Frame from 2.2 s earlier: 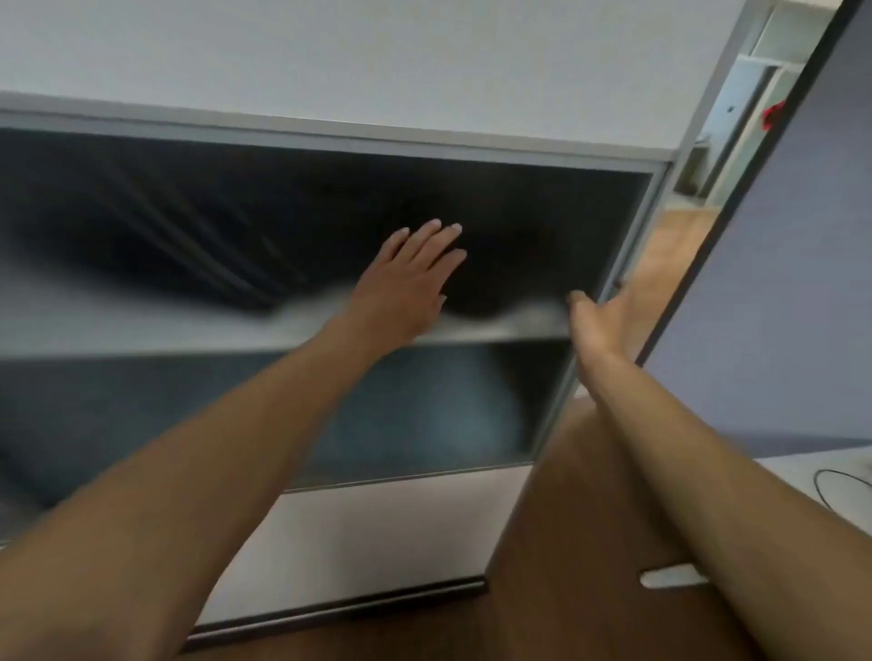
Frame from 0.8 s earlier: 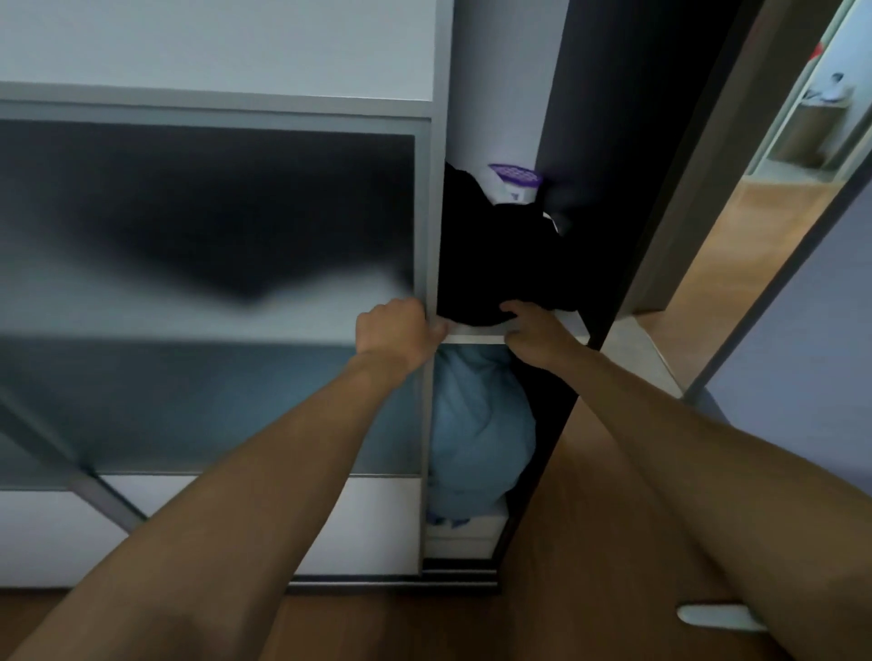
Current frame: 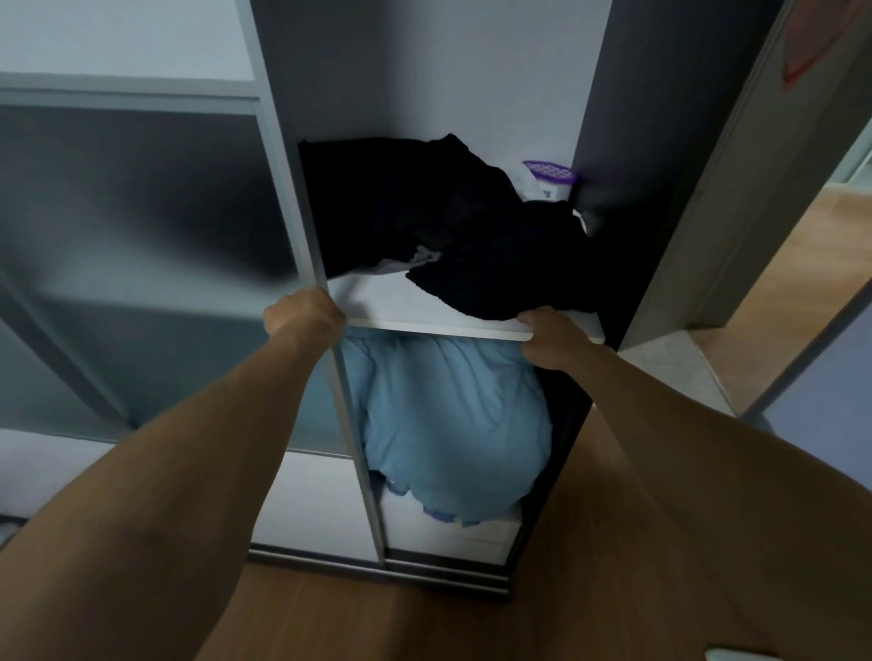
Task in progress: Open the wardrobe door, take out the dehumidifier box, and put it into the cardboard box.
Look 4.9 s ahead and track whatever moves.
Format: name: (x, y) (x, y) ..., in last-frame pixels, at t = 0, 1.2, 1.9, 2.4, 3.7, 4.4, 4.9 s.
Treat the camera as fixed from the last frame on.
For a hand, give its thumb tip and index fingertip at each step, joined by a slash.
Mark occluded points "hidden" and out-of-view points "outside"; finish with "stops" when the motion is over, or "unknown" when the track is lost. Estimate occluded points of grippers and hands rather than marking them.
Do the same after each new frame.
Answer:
sliding wardrobe door with frosted glass: (136, 279) hidden hidden (230, 544) stops
dehumidifier box with purple lid: (549, 181) (544, 177) (539, 130) (489, 187) outside outside outside
left hand: (325, 319)/(318, 313) (526, 164)/(524, 173) (518, 100)/(520, 112) (459, 156)/(464, 170) outside outside outside
right hand: (522, 349)/(518, 315) (558, 174)/(553, 188) (575, 115)/(558, 122) (526, 163)/(512, 174) outside outside outside

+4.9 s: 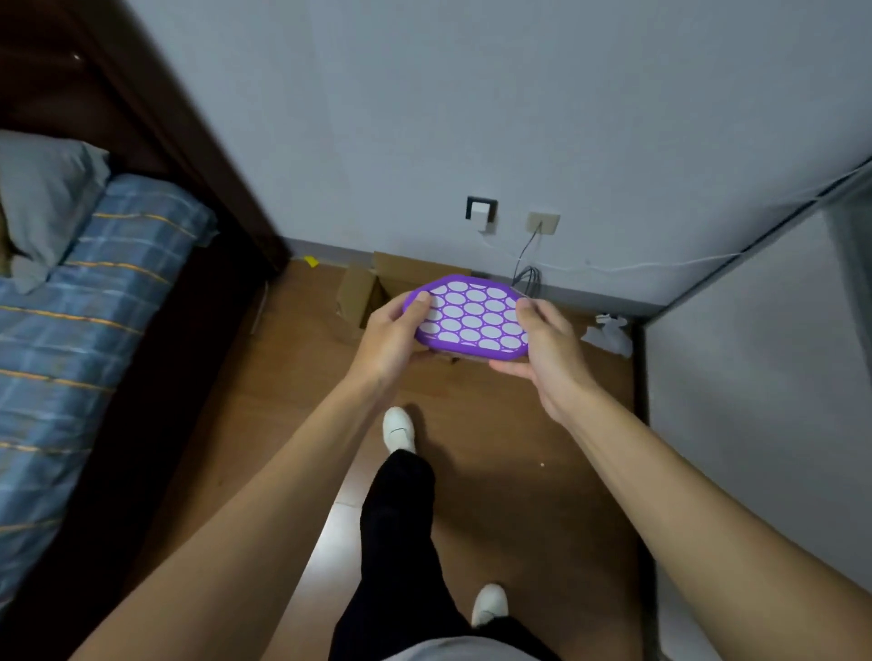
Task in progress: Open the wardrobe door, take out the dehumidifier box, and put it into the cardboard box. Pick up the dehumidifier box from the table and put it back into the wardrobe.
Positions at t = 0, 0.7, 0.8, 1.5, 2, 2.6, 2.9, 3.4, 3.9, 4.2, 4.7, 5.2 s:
dehumidifier box with purple lid: (470, 319) (414, 282) (414, 294) (416, 325) (414, 323) (414, 323) hidden hidden hidden hidden hidden hidden
left hand: (427, 292)/(439, 296) (399, 267)/(402, 273) (400, 280)/(403, 285) (410, 310)/(409, 317) (371, 268)/(374, 263) (268, 490)/(268, 472) outside outside outside outside unknown
right hand: (518, 301)/(508, 305) (431, 275)/(430, 279) (429, 288)/(428, 290) (425, 317)/(426, 322) (401, 261)/(394, 259) (299, 406)/(286, 413) (186, 648)/outside outside outside outside outside unknown

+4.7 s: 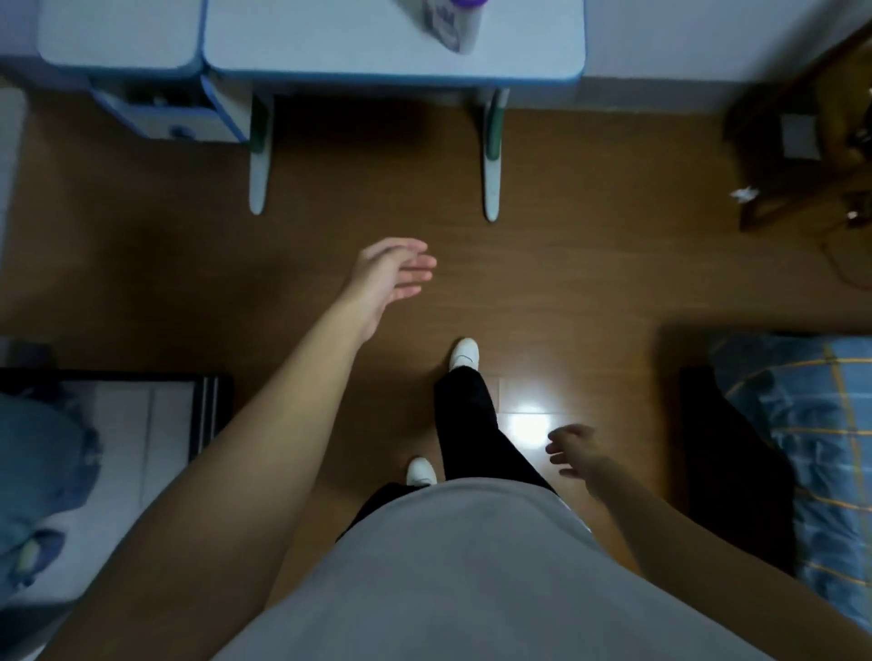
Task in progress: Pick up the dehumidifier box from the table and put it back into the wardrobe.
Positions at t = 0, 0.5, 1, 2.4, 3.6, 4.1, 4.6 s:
dehumidifier box with purple lid: (456, 19) (456, 19) (456, 19) (183, 2) hidden hidden hidden
left hand: (410, 254)/(426, 251) (365, 208)/(376, 214) outside outside/(119, 11) unknown
right hand: (555, 439)/(548, 443) (500, 66)/(492, 66) outside outside unknown

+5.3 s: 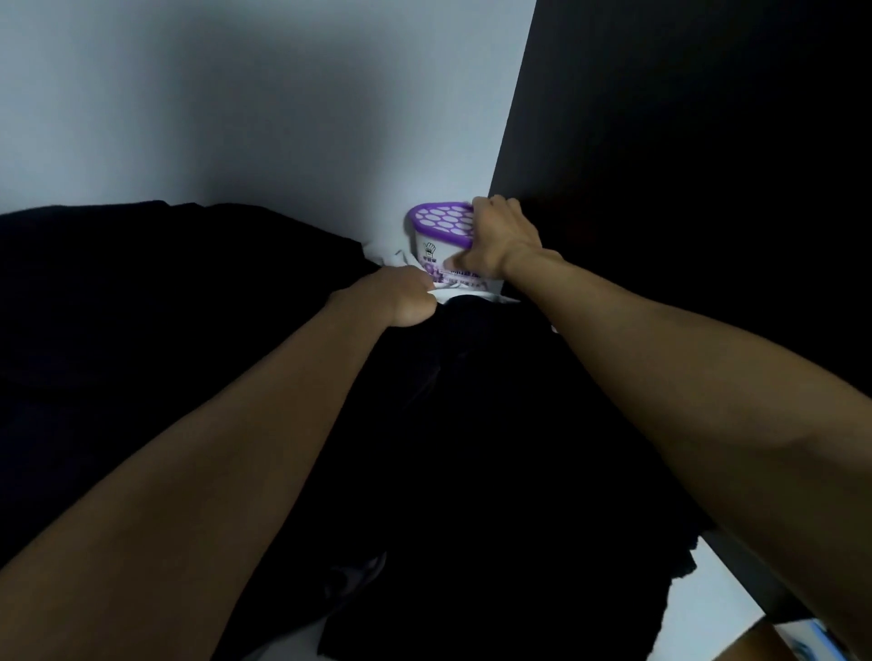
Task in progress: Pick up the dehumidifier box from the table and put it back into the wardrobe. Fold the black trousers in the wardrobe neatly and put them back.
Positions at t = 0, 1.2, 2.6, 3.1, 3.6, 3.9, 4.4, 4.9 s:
dehumidifier box with purple lid: (451, 243) (469, 269) stops
black trousers: (109, 375) (109, 375) outside outside hidden hidden hidden hidden
left hand: (425, 303)/(429, 296) (351, 369)/(345, 312) unknown
right hand: (441, 267)/(473, 211) (488, 250)/(468, 221) outside unknown

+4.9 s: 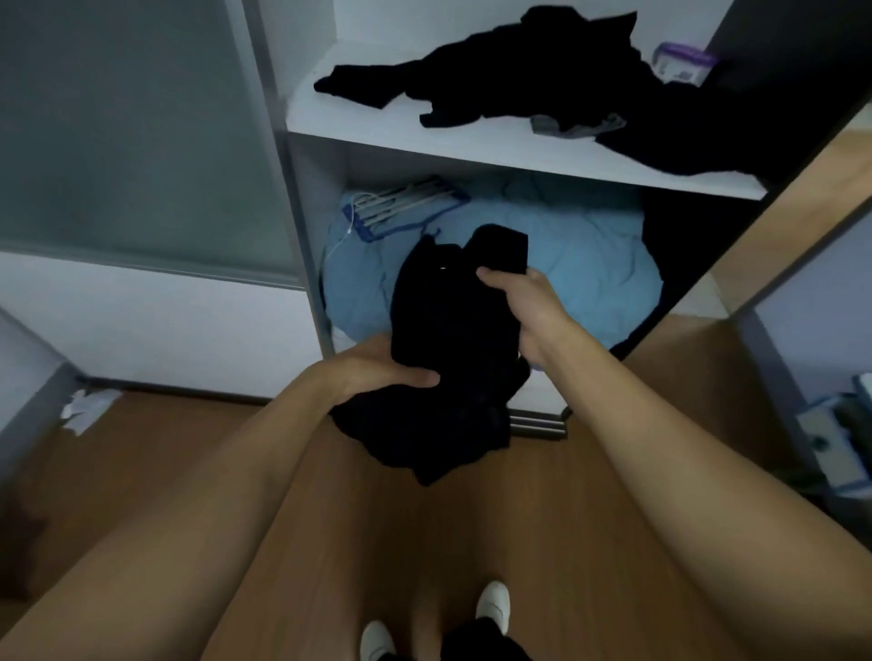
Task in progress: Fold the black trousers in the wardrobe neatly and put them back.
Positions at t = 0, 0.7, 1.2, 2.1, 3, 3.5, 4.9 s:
black trousers: (450, 354) (479, 364) (547, 321) (586, 359) (559, 389) (557, 379) (529, 384)
left hand: (444, 375)/(431, 339) (381, 248)/(391, 247) (544, 289)/(567, 258) (574, 227)/(562, 246) (510, 315)/(508, 311) (482, 272)/(518, 282) (503, 267)/(511, 291)
right hand: (474, 275)/(473, 274) (626, 279)/(620, 279) (594, 200)/(554, 220) (678, 273)/(664, 271) (658, 273)/(635, 292) (640, 290)/(613, 298) (620, 317)/(599, 314)

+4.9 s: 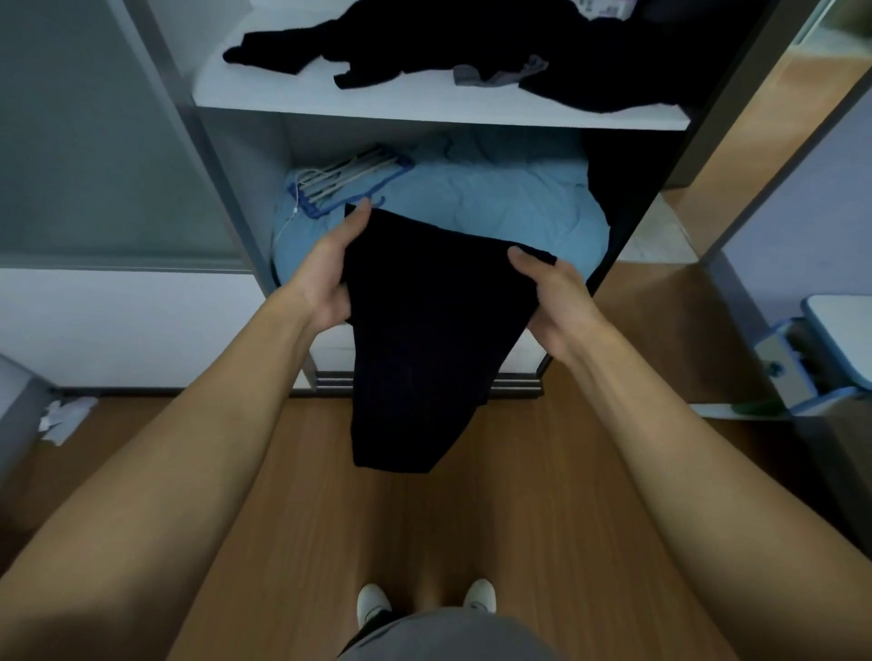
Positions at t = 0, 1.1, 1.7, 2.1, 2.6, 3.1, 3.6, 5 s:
black trousers: (429, 327) (411, 347) (403, 340) (414, 328) (400, 322) (421, 319) (431, 371) (365, 402)
left hand: (382, 212)/(406, 238) (360, 249)/(356, 257) (357, 279)/(360, 240) (362, 270)/(349, 240) (382, 227)/(372, 225) (370, 272)/(366, 276) (343, 304)/(366, 311) (313, 377)/(309, 362)
right hand: (506, 250)/(492, 251) (454, 276)/(466, 277) (454, 280)/(455, 276) (457, 243)/(449, 240) (445, 324)/(444, 314) (456, 268)/(448, 268) (483, 280)/(467, 285) (400, 397)/(412, 358)

